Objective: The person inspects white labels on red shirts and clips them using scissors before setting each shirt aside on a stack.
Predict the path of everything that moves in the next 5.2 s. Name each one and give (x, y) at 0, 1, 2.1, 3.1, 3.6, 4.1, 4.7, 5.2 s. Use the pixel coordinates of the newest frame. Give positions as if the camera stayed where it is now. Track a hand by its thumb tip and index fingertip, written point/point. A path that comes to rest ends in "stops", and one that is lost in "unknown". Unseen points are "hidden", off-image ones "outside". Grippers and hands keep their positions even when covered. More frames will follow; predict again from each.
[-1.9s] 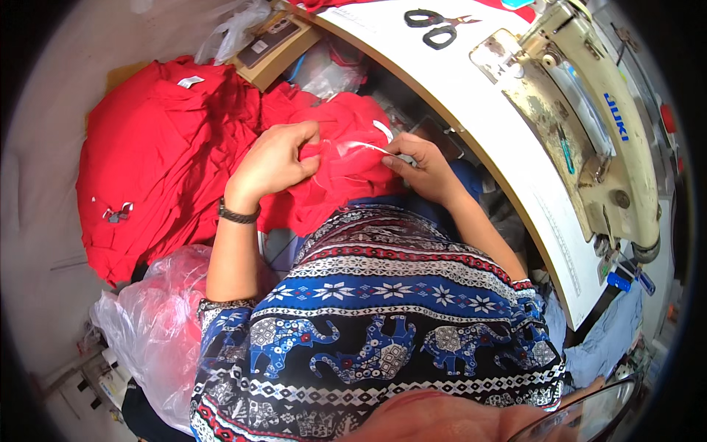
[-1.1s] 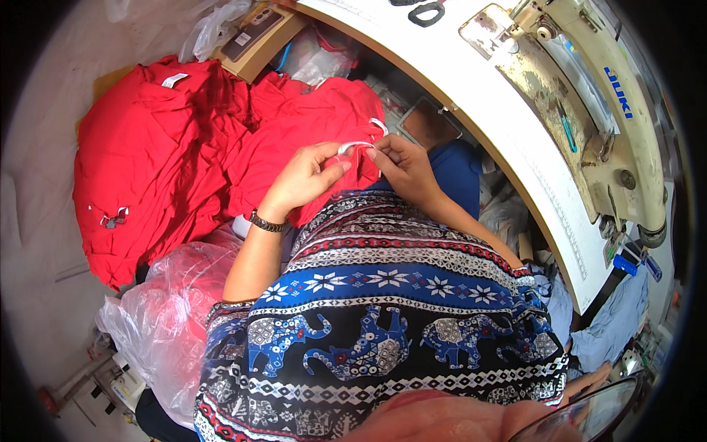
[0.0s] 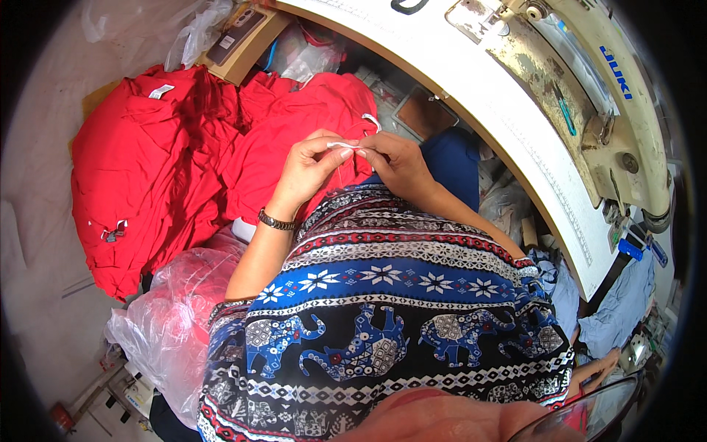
black-handled scissors: (411, 3) (411, 3) (411, 3) (411, 3) (411, 3) (411, 3) outside (347, 30)
red shirt with white label: (304, 127) (303, 119) (319, 115) (307, 144) (309, 141) (308, 143) (352, 148) (343, 144)
left hand: (347, 154)/(354, 145) (338, 157)/(341, 146) (335, 147)/(323, 143) (369, 119)/(347, 98) (375, 116)/(360, 94) (380, 112)/(368, 86) (394, 4)/outside (323, 50)/(319, 44)
right hand: (361, 153)/(362, 150) (353, 145)/(350, 135) (356, 153)/(350, 142) (360, 154)/(369, 103) (380, 125)/(380, 113) (389, 120)/(388, 118) (405, 115)/(396, 112) (412, 115)/(400, 112)

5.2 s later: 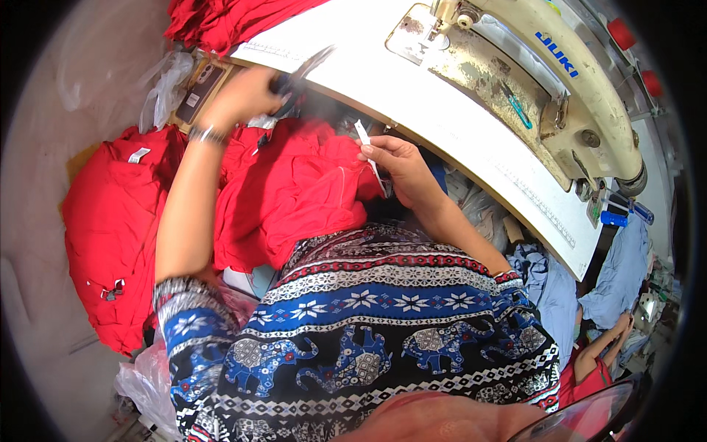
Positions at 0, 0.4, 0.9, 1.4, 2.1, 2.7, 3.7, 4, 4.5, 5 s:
black-handled scissors: (296, 80) (302, 202) (312, 197) (300, 183) (367, 29) stops
red shirt with white label: (309, 188) (280, 165) (275, 172) (299, 179) (289, 165) (250, 209) (182, 111) (149, 289) (261, 205) (265, 230)
left hand: (279, 100)/(275, 93) (292, 234)/(289, 211) (304, 224)/(303, 202) (290, 210)/(292, 195) (347, 188)/(335, 168) (338, 217)/(313, 173) (41, 231)/(27, 209) (165, 306)/(174, 286) (255, 257)/(249, 214) (152, 212)/(137, 206)
right hand: (368, 148)/(358, 148) (349, 154)/(343, 154) (352, 163)/(343, 164) (354, 157)/(348, 163) (373, 169)/(368, 157) (329, 113)/(322, 98) unknown

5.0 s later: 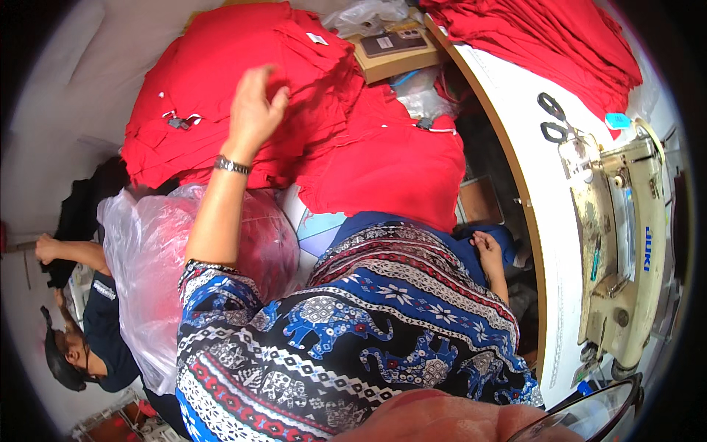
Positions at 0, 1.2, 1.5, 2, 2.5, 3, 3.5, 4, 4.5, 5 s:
red shirt with white label: (221, 83) (450, 123) (472, 148) (544, 215) (481, 202) (447, 189) (347, 33) (419, 182) (408, 167) (415, 162)
red shirt with white label: hidden hidden hidden (369, 97) (227, 64) (264, 74) stops
left hand: (286, 92)/(278, 76) (437, 84)/(446, 66) (431, 157)/(438, 99) (346, 71)/(342, 60) (143, 11)/outside (454, 127)/(447, 129) outside (445, 164)/(440, 155) (437, 183)/(437, 181) (434, 199)/(437, 199)
right hand: (473, 239)/(472, 233) (436, 173)/(448, 146) (469, 157)/(465, 145) (589, 202)/(579, 184) (515, 159)/(503, 151) (496, 145)/(487, 138) unknown

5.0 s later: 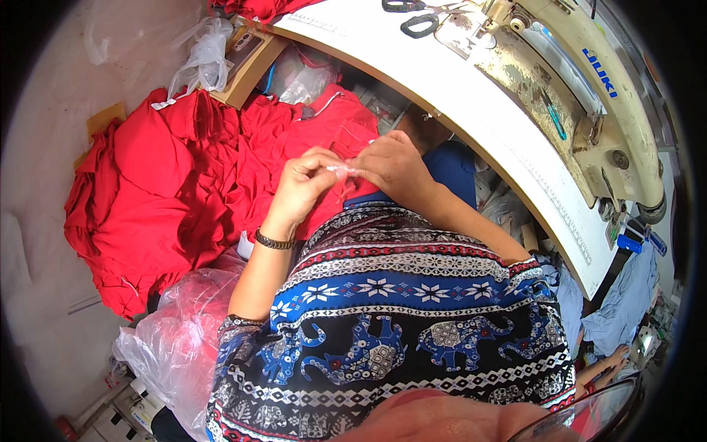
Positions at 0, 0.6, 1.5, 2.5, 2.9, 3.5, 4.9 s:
red shirt with white label: (315, 149) (323, 158) (297, 153) (318, 141) (305, 144) (305, 146) (338, 176)
left hand: (343, 175)/(347, 174) (353, 194)/(357, 191) (340, 175)/(340, 170) (316, 166)/(280, 153) (349, 160)/(323, 149) (350, 163)/(326, 150) (390, 67)/(380, 48)
right hand: (355, 178)/(354, 165) (370, 153)/(370, 151) (354, 171)/(347, 164) (380, 174)/(377, 152) (343, 200)/(334, 129) (361, 170)/(355, 152) (384, 152)/(379, 151)

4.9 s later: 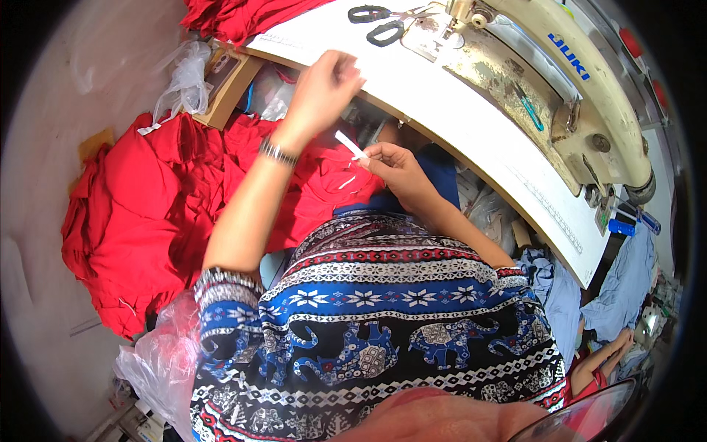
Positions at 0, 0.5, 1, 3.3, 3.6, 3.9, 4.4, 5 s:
black-handled scissors: (389, 22) (341, 46) (312, 204) hidden (391, 24) stops
red shirt with white label: (320, 188) (317, 185) (300, 169) (245, 63) (150, 109) (293, 196) (301, 176) (294, 182)
red shirt with white label: (133, 204) (133, 204) (133, 204) (133, 204) (133, 204) (133, 204) (133, 204) (111, 230)
left hand: (363, 78)/(353, 59) (326, 65)/(314, 60) (296, 239)/(297, 218) (58, 91)/(55, 75) (31, 237)/(29, 214) (177, 298)/(179, 286) (279, 263)/(280, 230) (94, 245)/(92, 256)
right hand: (363, 161)/(358, 160) (376, 162)/(369, 161) (359, 160)/(354, 160) outside outside (458, 148)/(441, 139) (367, 196)/(356, 176) (406, 171)/(394, 151)

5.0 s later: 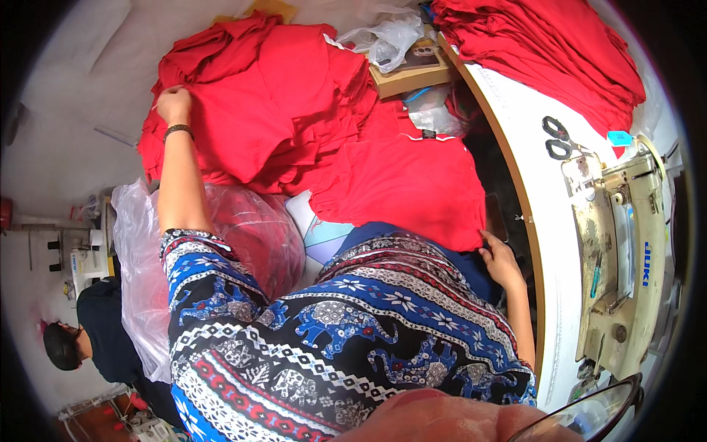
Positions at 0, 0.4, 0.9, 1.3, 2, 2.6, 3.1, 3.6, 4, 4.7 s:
red shirt with white label: (232, 83) (243, 73) (429, 178) (447, 186) (437, 169) (436, 181) (426, 193) (434, 196) (442, 196) (436, 192)
left hand: (188, 81)/(176, 89) (183, 48)/(178, 54) (434, 256)/(432, 256) (460, 163)/(460, 157) (446, 208)/(447, 196) (436, 251)/(430, 229) (457, 213)/(464, 203) (462, 219)/(470, 209) (455, 212)/(463, 188) (449, 208)/(453, 202)
right hand: (484, 249)/(487, 228) (494, 239)/(496, 226) (468, 200)/(468, 186) (464, 208)/(465, 203) (454, 216)/(461, 192) (471, 218)/(474, 207) (471, 218)/(476, 212) (470, 221)/(475, 219) (473, 207)/(476, 198) (462, 218)/(464, 212)

